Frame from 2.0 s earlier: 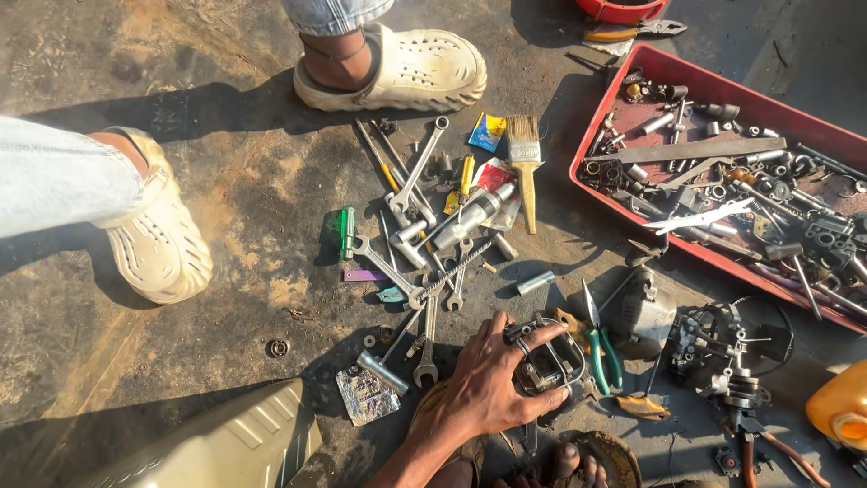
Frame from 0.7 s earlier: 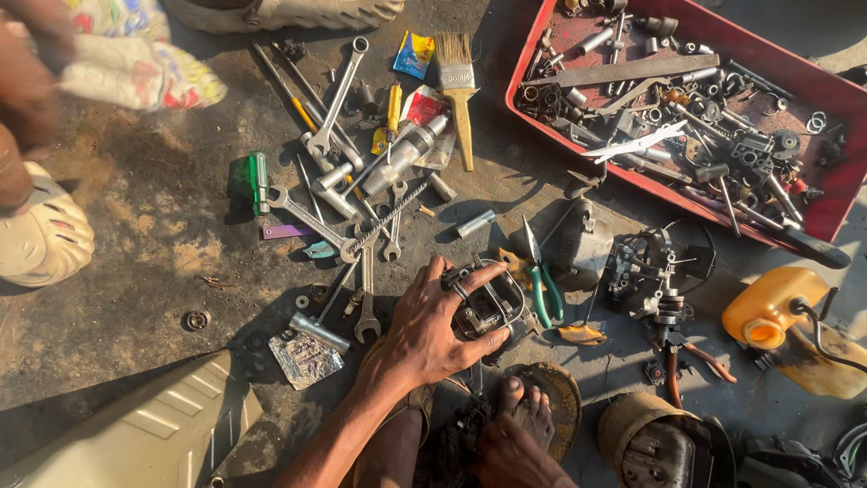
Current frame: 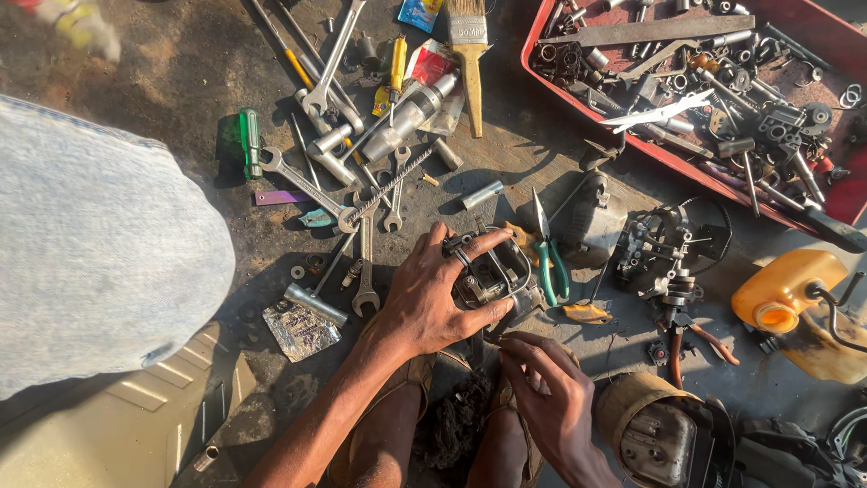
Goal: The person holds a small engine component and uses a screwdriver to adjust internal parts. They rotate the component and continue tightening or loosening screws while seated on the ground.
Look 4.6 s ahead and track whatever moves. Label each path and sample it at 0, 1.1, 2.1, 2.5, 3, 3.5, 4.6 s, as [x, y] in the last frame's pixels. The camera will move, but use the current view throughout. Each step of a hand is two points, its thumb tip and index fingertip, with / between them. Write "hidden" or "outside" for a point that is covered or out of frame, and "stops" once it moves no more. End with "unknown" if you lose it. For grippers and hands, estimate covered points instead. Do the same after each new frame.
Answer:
thin screwdriver: [515, 359] [514, 352] [489, 353] [506, 346] [511, 363] [508, 352] [512, 351]
right hand: [507, 361]/[508, 341] [505, 359]/[499, 340] [489, 356]/[495, 348] [494, 357]/[500, 342] [501, 363]/[502, 349] stops

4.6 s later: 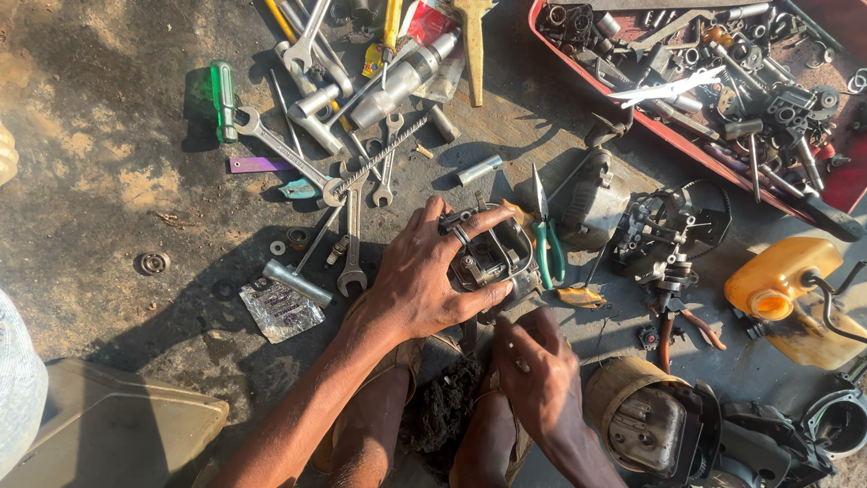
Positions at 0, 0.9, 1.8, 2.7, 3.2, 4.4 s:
right hand: [495, 341]/[493, 320] [498, 354]/[488, 331] [504, 344]/[501, 329] [501, 341]/[493, 324] [496, 358]/[488, 339] [501, 352]/[494, 339]

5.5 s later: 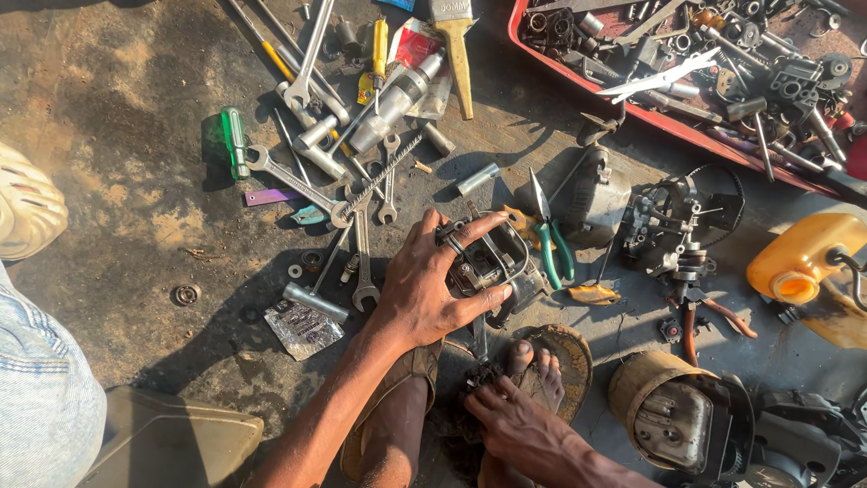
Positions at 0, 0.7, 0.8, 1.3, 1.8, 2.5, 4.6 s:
thin screwdriver: hidden hidden hidden [542, 300] [518, 295] [512, 297] hidden
left hand: [507, 298]/[500, 213] [503, 293]/[498, 208] [504, 293]/[499, 209] [497, 281]/[491, 197] [497, 283]/[492, 196] [497, 283]/[490, 200] [516, 267]/[504, 182]
right hand: [494, 430]/[486, 408] [530, 421]/[527, 401] [541, 409]/[528, 386] [546, 315]/[546, 296] [527, 304]/[524, 284] [514, 312]/[512, 295] [528, 282]/[530, 266]

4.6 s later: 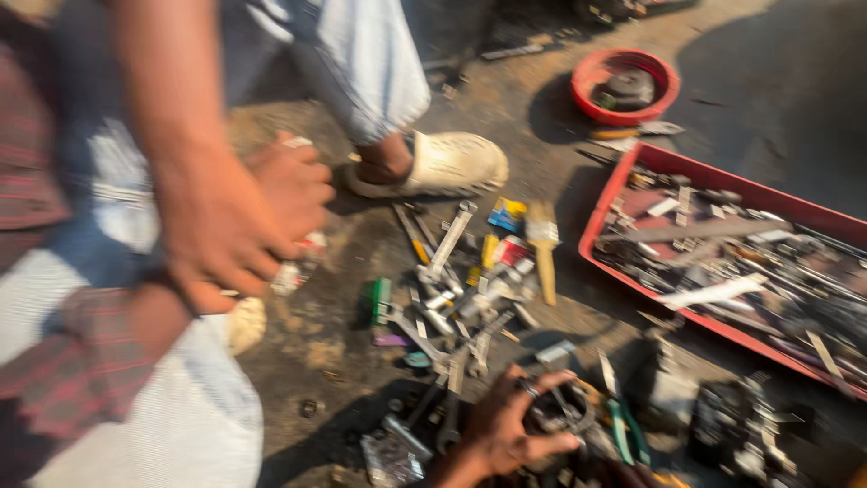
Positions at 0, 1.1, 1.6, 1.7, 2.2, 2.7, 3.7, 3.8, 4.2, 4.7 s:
thin screwdriver: hidden [604, 468] [605, 473] [620, 467] [605, 468] [598, 474] [597, 483] [611, 478] [587, 483] [596, 473]
left hand: [584, 434]/[575, 363] [575, 448]/[568, 373] stops
right hand: [602, 469]/[603, 451] [604, 480]/[603, 461] [613, 487]/[610, 469] [612, 485]/[610, 467] [607, 485]/[606, 466] [602, 487]/[599, 469] outside/[597, 478] outside/[605, 476] outside/[589, 475] outside/[601, 471]

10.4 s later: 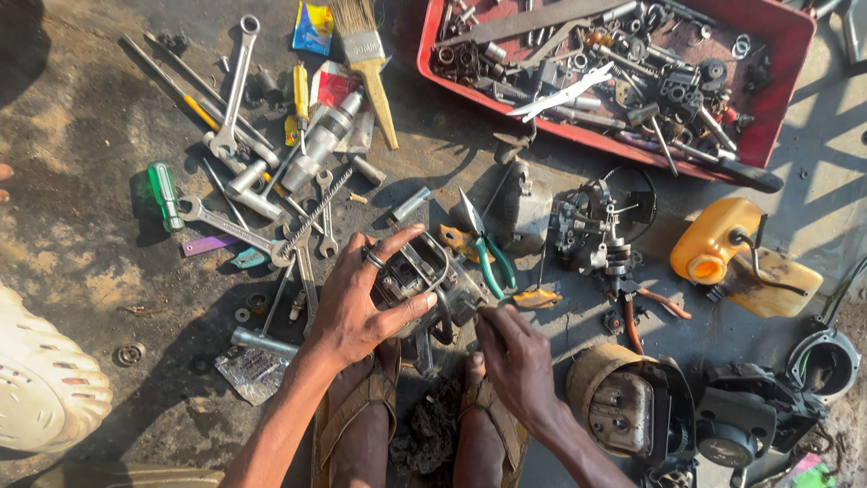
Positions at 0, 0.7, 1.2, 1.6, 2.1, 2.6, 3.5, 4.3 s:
right hand: [478, 323]/[478, 316] [472, 325]/[472, 312] [470, 324]/[469, 316] [481, 364]/[479, 354] [439, 351]/[441, 342] [443, 358]/[447, 343] [488, 329]/[488, 303] [466, 326]/[468, 318]

